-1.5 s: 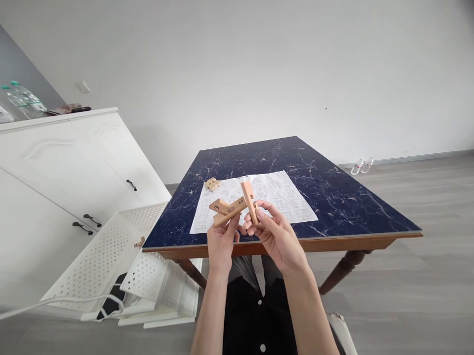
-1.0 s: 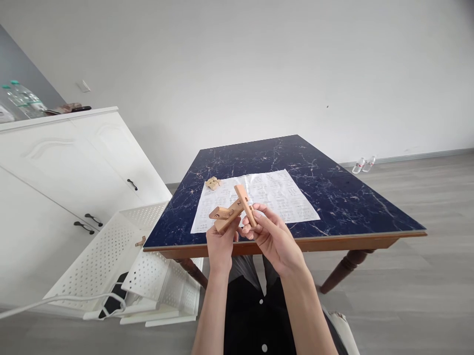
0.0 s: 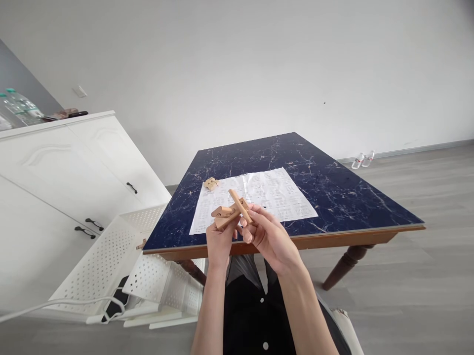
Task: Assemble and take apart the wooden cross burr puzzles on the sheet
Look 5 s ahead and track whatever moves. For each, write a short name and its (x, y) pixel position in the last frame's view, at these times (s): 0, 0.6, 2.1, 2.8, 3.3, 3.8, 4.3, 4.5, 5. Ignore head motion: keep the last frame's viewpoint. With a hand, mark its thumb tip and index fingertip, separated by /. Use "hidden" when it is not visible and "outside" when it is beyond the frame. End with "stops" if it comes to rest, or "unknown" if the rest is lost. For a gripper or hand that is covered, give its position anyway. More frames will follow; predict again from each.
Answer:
brown numbered wooden cross puzzle: (229, 215) (228, 213) (242, 216) (246, 220) (246, 222) (245, 222) (244, 221) (243, 221) (244, 216)
flat brown slotted wooden piece: (240, 206) (233, 210) (247, 217) (248, 227) (247, 228) (247, 228) (244, 227) (244, 227) (245, 222)
left hand: (239, 215)/(241, 219) (236, 220)/(239, 227) (254, 226)/(260, 222) (257, 234)/(262, 232) (258, 237)/(262, 235) (255, 239)/(261, 235) (251, 236)/(260, 240) (251, 236)/(258, 235) (252, 232)/(257, 235)
right hand: (247, 210)/(247, 212) (240, 213)/(241, 212) (247, 223)/(239, 213) (244, 239)/(242, 212) (243, 242)/(243, 213) (241, 240)/(244, 212) (237, 242)/(241, 214) (238, 241)/(241, 212) (239, 232)/(244, 208)

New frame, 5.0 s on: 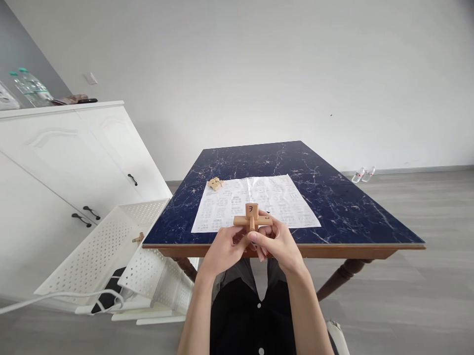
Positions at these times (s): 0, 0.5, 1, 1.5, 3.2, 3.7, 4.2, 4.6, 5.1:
brown numbered wooden cross puzzle: (252, 218) (265, 214) (267, 200) (269, 199) (272, 190) (281, 178) stops
flat brown slotted wooden piece: (252, 224) (265, 219) (265, 205) (266, 204) (268, 194) (278, 182) (279, 177) stops
pale notched wooden block marked 1: (212, 184) (212, 184) (212, 184) (212, 184) (212, 184) (213, 185) (214, 188) (213, 189) (224, 195)
pale notched wooden block marked 2: (218, 182) (218, 182) (218, 182) (218, 182) (218, 182) (219, 182) (219, 186) (220, 186) (233, 192)
pale C-shaped wooden block: (215, 183) (215, 183) (215, 183) (215, 183) (215, 183) (216, 184) (216, 187) (216, 188) (228, 194)
left hand: (259, 235)/(263, 238) (268, 230)/(270, 231) (252, 211)/(254, 216) (245, 211)/(247, 218) (245, 209)/(250, 223) (221, 181)/(219, 172) (224, 184)/(215, 174) (223, 184)/(216, 174) (235, 190)/(232, 178)
right hand: (247, 234)/(251, 210) (261, 226)/(262, 206) (261, 207)/(266, 199) (262, 204)/(269, 199) (262, 196)/(280, 190) (274, 187)/(287, 177) (275, 180)/(285, 173) (275, 183)/(286, 172) (275, 183)/(288, 171)

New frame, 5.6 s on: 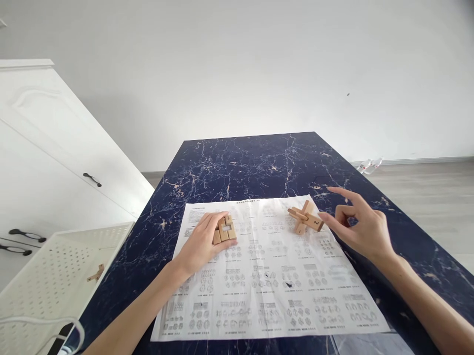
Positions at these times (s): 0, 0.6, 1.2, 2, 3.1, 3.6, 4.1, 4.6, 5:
pale notched wooden block marked 1: (216, 234) (216, 234) (215, 231) (216, 232) (217, 234) (217, 234) (224, 238) (229, 240) (230, 238)
pale notched wooden block marked 2: (231, 228) (230, 229) (230, 226) (230, 227) (232, 229) (233, 229) (240, 230) (246, 234) (249, 235)
pale C-shaped wooden block: (223, 231) (222, 231) (222, 227) (223, 228) (224, 230) (224, 230) (231, 235) (236, 239) (236, 239)
left hand: (236, 241)/(230, 216) (234, 247)/(226, 212) (233, 240)/(226, 212) (233, 241)/(228, 214) (235, 244)/(229, 214) (230, 248)/(225, 221) (238, 253)/(232, 224) (243, 258)/(239, 225) (242, 258)/(238, 224)
right hand: (321, 211)/(327, 189) (249, 245)/(242, 237) (253, 237)/(249, 236) (255, 227)/(254, 232) (253, 234)/(252, 239) (254, 235)/(252, 241) (254, 236)/(252, 239) (249, 245)/(239, 223) (249, 246)/(245, 223)

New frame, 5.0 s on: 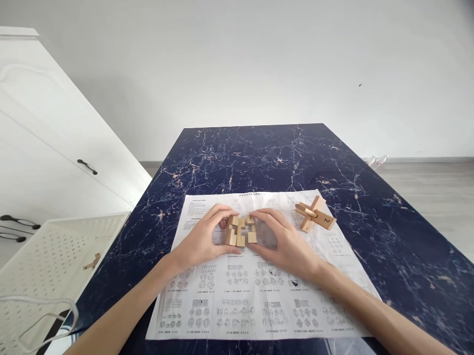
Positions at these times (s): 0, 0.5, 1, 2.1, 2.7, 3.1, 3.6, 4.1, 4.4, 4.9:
pale notched wooden block marked 1: (232, 233) (230, 224) (203, 213) (207, 212) (218, 212) (224, 213) (230, 218) (244, 229) (245, 243) (247, 250)
pale notched wooden block marked 2: (252, 230) (260, 222) (261, 223) (270, 222) (264, 228) (263, 230) (258, 223) (256, 233) (250, 237) (250, 237)
left hand: (244, 254)/(241, 218) (238, 244)/(235, 210) (195, 190)/(214, 222) (209, 199)/(219, 207) (224, 221)/(228, 216) (227, 218)/(238, 219) (233, 227)/(238, 205) (246, 246)/(253, 218) (252, 255)/(253, 219) (259, 268)/(254, 227)
right hand: (252, 241)/(249, 217) (258, 234)/(260, 209) (255, 235)/(257, 208) (266, 224)/(257, 215) (258, 231)/(257, 226) (261, 227)/(265, 230) (264, 225)/(257, 219) (260, 234)/(256, 226) (253, 244)/(256, 237) (253, 243)/(257, 239)

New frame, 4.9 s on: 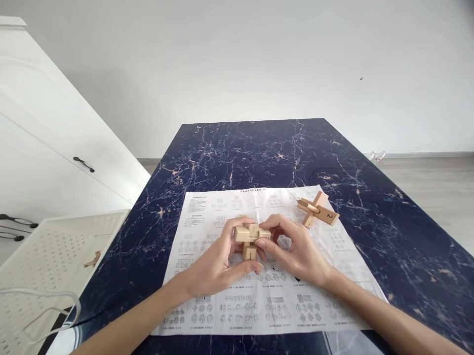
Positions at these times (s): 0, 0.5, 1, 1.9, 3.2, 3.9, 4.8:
pale notched wooden block marked 1: (250, 247) (250, 250) (250, 249) (251, 243) (217, 203) (231, 211) (234, 216)
pale notched wooden block marked 2: (253, 234) (252, 237) (252, 238) (250, 232) (214, 202) (229, 207) (232, 210)
pale C-shaped wooden block: (243, 232) (243, 232) (243, 232) (243, 232) (243, 232) (247, 240) (275, 221)
left hand: (262, 264)/(256, 224) (259, 266)/(258, 231) (256, 264)/(256, 231) (263, 262)/(255, 227) (227, 206)/(219, 199) (241, 219)/(230, 202) (244, 227)/(234, 204)
right hand: (256, 240)/(259, 235) (256, 244)/(259, 244) (255, 243)/(259, 243) (258, 234)/(257, 237) (252, 249)/(247, 227) (248, 256)/(242, 237) (285, 196)/(266, 224)

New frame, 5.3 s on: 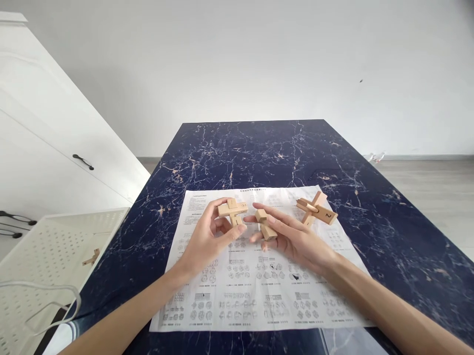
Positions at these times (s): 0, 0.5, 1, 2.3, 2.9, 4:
pale notched wooden block marked 1: (235, 214) (232, 211) (243, 225) (246, 230) (249, 236) (249, 242)
pale notched wooden block marked 2: (233, 208) (229, 204) (241, 215) (246, 220) (248, 225) (251, 231)
pale C-shaped wooden block: (265, 224) (257, 221) (258, 227) (257, 230) (256, 234) (255, 242)
left hand: (245, 225)/(235, 202) (242, 222)/(230, 200) (253, 241)/(242, 206) (258, 248)/(248, 211) (259, 253)/(252, 218) (259, 262)/(252, 219)
right hand: (267, 217)/(251, 205) (267, 220)/(249, 211) (261, 222)/(252, 231) (265, 229)/(259, 228) (261, 234)/(254, 221) (257, 243)/(252, 225)

